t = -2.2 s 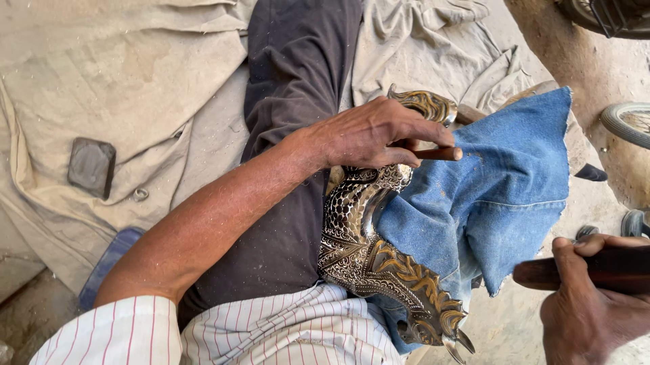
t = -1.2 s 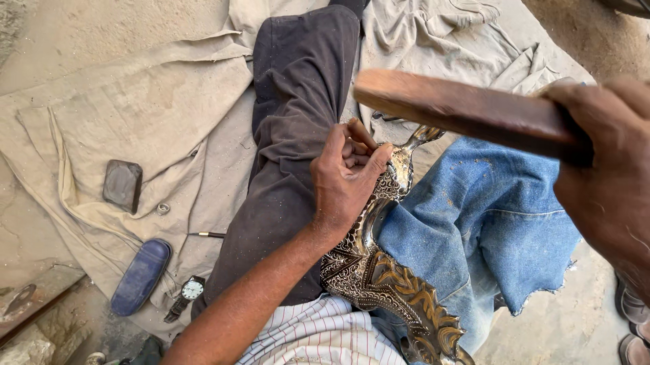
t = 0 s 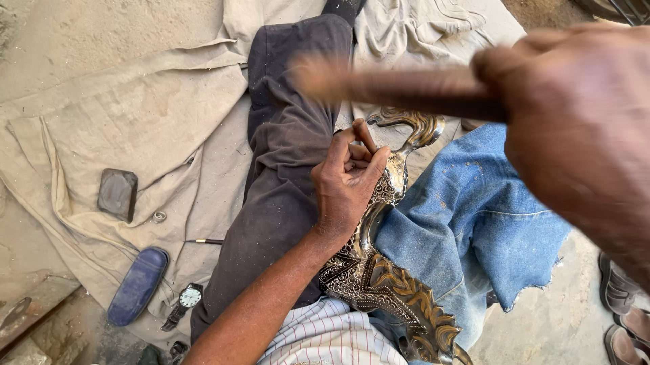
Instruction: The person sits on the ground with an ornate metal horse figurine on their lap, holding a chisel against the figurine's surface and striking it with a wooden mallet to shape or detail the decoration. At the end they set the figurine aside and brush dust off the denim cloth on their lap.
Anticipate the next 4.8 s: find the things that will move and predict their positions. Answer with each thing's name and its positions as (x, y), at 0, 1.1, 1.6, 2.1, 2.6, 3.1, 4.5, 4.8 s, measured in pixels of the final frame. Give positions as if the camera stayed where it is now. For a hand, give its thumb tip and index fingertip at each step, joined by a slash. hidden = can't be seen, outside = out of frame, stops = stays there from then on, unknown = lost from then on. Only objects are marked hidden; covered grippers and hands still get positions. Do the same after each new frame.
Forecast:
wooden mallet: (427, 89) (413, 51) (470, 32) (585, 177) (511, 234) (524, 251) (553, 194) (513, 204)
small wooden-handled chisel: (367, 139) (371, 133) (374, 135) (426, 141) (433, 163) (436, 164) (427, 156) (423, 152)
left hand: (386, 153)/(370, 133) (386, 151)/(370, 123) (387, 152)/(372, 129) (415, 165)/(434, 120) (410, 178)/(454, 153) (413, 181)/(452, 157) (415, 177)/(451, 139) (416, 173)/(446, 137)
right hand: (515, 82)/(486, 55) (507, 78)/(477, 42) (501, 76)/(474, 31) (518, 201)/(544, 175) (474, 291)/(497, 271) (491, 284)/(511, 270) (522, 254)/(546, 252) (516, 275)/(545, 266)

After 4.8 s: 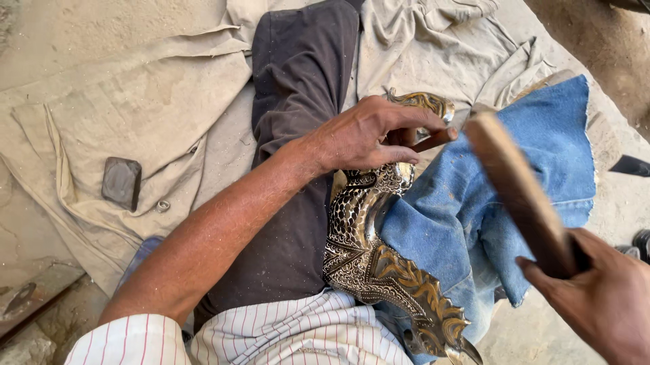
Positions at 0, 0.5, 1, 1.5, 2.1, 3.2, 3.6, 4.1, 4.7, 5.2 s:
wooden mallet: (523, 198) (619, 260) (517, 201) (565, 279) (526, 237) (491, 269) (481, 283) (494, 311) (498, 207) (503, 187)
small wooden-handled chisel: (431, 142) (422, 148) (421, 148) (484, 282) (371, 212) (376, 189) (333, 150) (414, 127) (421, 136) (422, 138)
ornate metal horse figurine: (352, 235) (352, 235) (352, 235) (354, 224) (374, 218) (377, 202) (370, 209) stops
left hand: (423, 164)/(455, 127) (414, 172)/(445, 139) (411, 172)/(443, 143) (467, 294)/(467, 275) (376, 239)/(377, 241) (376, 207)/(380, 215) (323, 154)/(331, 136) (402, 154)/(418, 119) (408, 156)/(427, 126) (408, 162)/(426, 130)
right hand: (525, 271)/(556, 262) (569, 236)/(593, 237) (534, 280)/(568, 279) (469, 276)/(482, 276) (451, 259)/(467, 252) (428, 285)/(446, 280) (420, 298)/(440, 292) (472, 290)/(502, 262) (469, 272)/(470, 244) (491, 255)/(488, 245)

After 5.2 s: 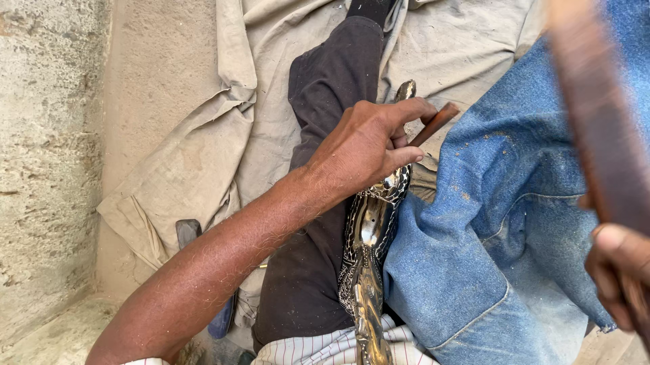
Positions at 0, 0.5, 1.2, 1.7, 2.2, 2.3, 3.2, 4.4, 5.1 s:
wooden mallet: (604, 137) (554, 178) (581, 183) (633, 189) outside (560, 211) (550, 220) (600, 217) (524, 192)
small wooden-handled chisel: (432, 127) (440, 132) (447, 138) (451, 141) (456, 142) (454, 144) (455, 149) (459, 138) (437, 136)
left hand: (422, 158)/(434, 116) (421, 158)/(444, 122) (425, 165)/(457, 123) (430, 165)/(463, 125) (429, 167)/(463, 131) (431, 168)/(463, 134) (430, 169)/(463, 137) (434, 163)/(455, 139) (421, 151)/(447, 123)
right hand: (603, 235)/(602, 219) (587, 239)/(592, 229) (604, 262)/(592, 242) (632, 274)/(602, 253) (620, 299)/(596, 274) (595, 300)/(581, 275) (570, 311)/(562, 287) (586, 310)/(582, 288) (545, 265)/(536, 253)

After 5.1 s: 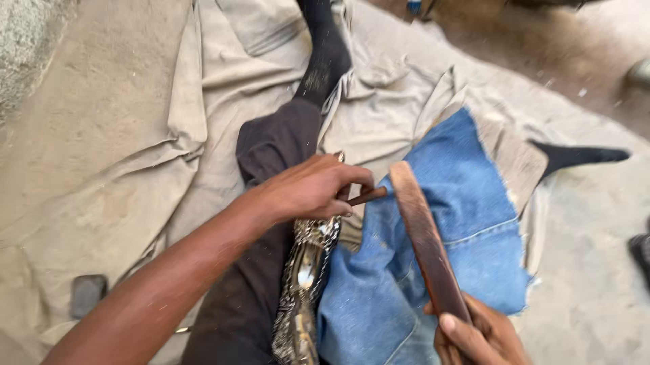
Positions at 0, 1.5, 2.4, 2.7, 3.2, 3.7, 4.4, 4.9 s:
wooden mallet: (429, 248) (447, 242) (446, 165) (433, 161) (415, 159) (426, 147) (416, 147) (428, 154)
small wooden-handled chisel: (365, 198) (296, 184) (329, 178) stops
left hand: (352, 209)/(372, 188) (303, 207)/(301, 177) (334, 204)/(327, 168) (334, 204)/(330, 169) stops
right hand: (449, 311)/(442, 302) (381, 276)/(390, 257) (467, 243)/(466, 208) (475, 213)/(464, 175) (467, 217)/(457, 184) (455, 203)/(451, 175) (457, 202)/(450, 177) (450, 212)/(447, 196)

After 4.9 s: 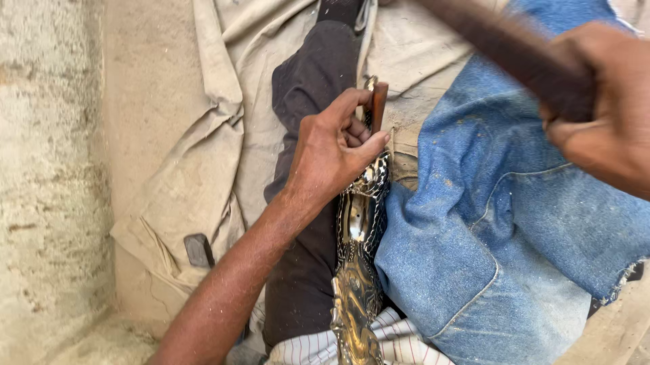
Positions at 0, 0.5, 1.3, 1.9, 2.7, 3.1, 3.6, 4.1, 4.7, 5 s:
wooden mallet: (508, 46) (563, 56) (602, 45) (448, 62) (482, 36) (449, 48) (535, 41) (474, 60) (495, 86) (617, 53)
small wooden-handled chisel: (378, 109) (382, 111) (345, 122) (359, 121) (365, 118) (366, 117) (369, 119) (369, 125) (375, 118) (368, 130)
left hand: (383, 138)/(376, 100) (386, 139)/(376, 105) (365, 140)/(344, 114) (377, 143)/(357, 114) (376, 141)/(361, 104) (378, 144)/(364, 104) (378, 143)/(365, 102) (382, 144)/(364, 120) (385, 143)/(372, 107) (379, 151)/(364, 116)
right hand: (547, 119)/(541, 100) (550, 120)/(541, 69) (576, 122)/(567, 75) (565, 122)/(539, 62) (533, 115)/(518, 66) (539, 114)/(529, 74) (544, 100)/(543, 68) (556, 114)/(551, 76) (600, 109)/(582, 81) (568, 131)/(572, 116)

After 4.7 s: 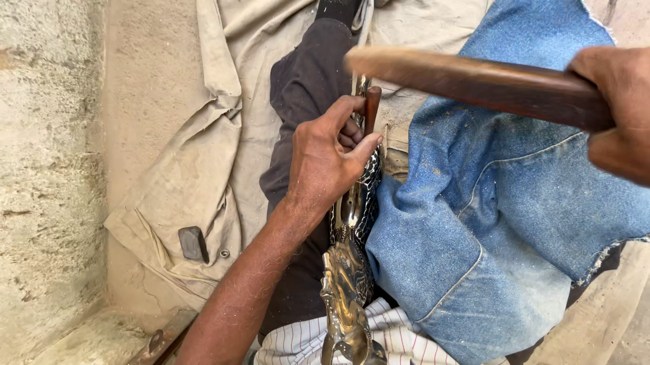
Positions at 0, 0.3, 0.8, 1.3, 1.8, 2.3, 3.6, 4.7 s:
wooden mallet: (487, 85) (604, 54) (475, 94) (453, 104) (451, 86) (478, 57) (500, 71) (613, 99)
small wooden-handled chisel: (371, 112) (364, 123) (358, 123) (366, 123) (368, 120) (371, 120) (364, 123) (384, 97)
left hand: (380, 136)/(368, 100) (374, 143)/(360, 108) (375, 146)/(358, 109) (378, 143)/(365, 106) (378, 143)/(366, 103) (379, 141)/(369, 105) (376, 143)/(363, 103) (390, 125)/(385, 78)
right hand: (588, 108)/(571, 81) (557, 130)/(561, 115) (575, 163)/(561, 104) (555, 165)/(543, 119) (554, 160)/(549, 111) (553, 138)/(549, 103) (587, 144)/(589, 92) (547, 200)/(565, 190)

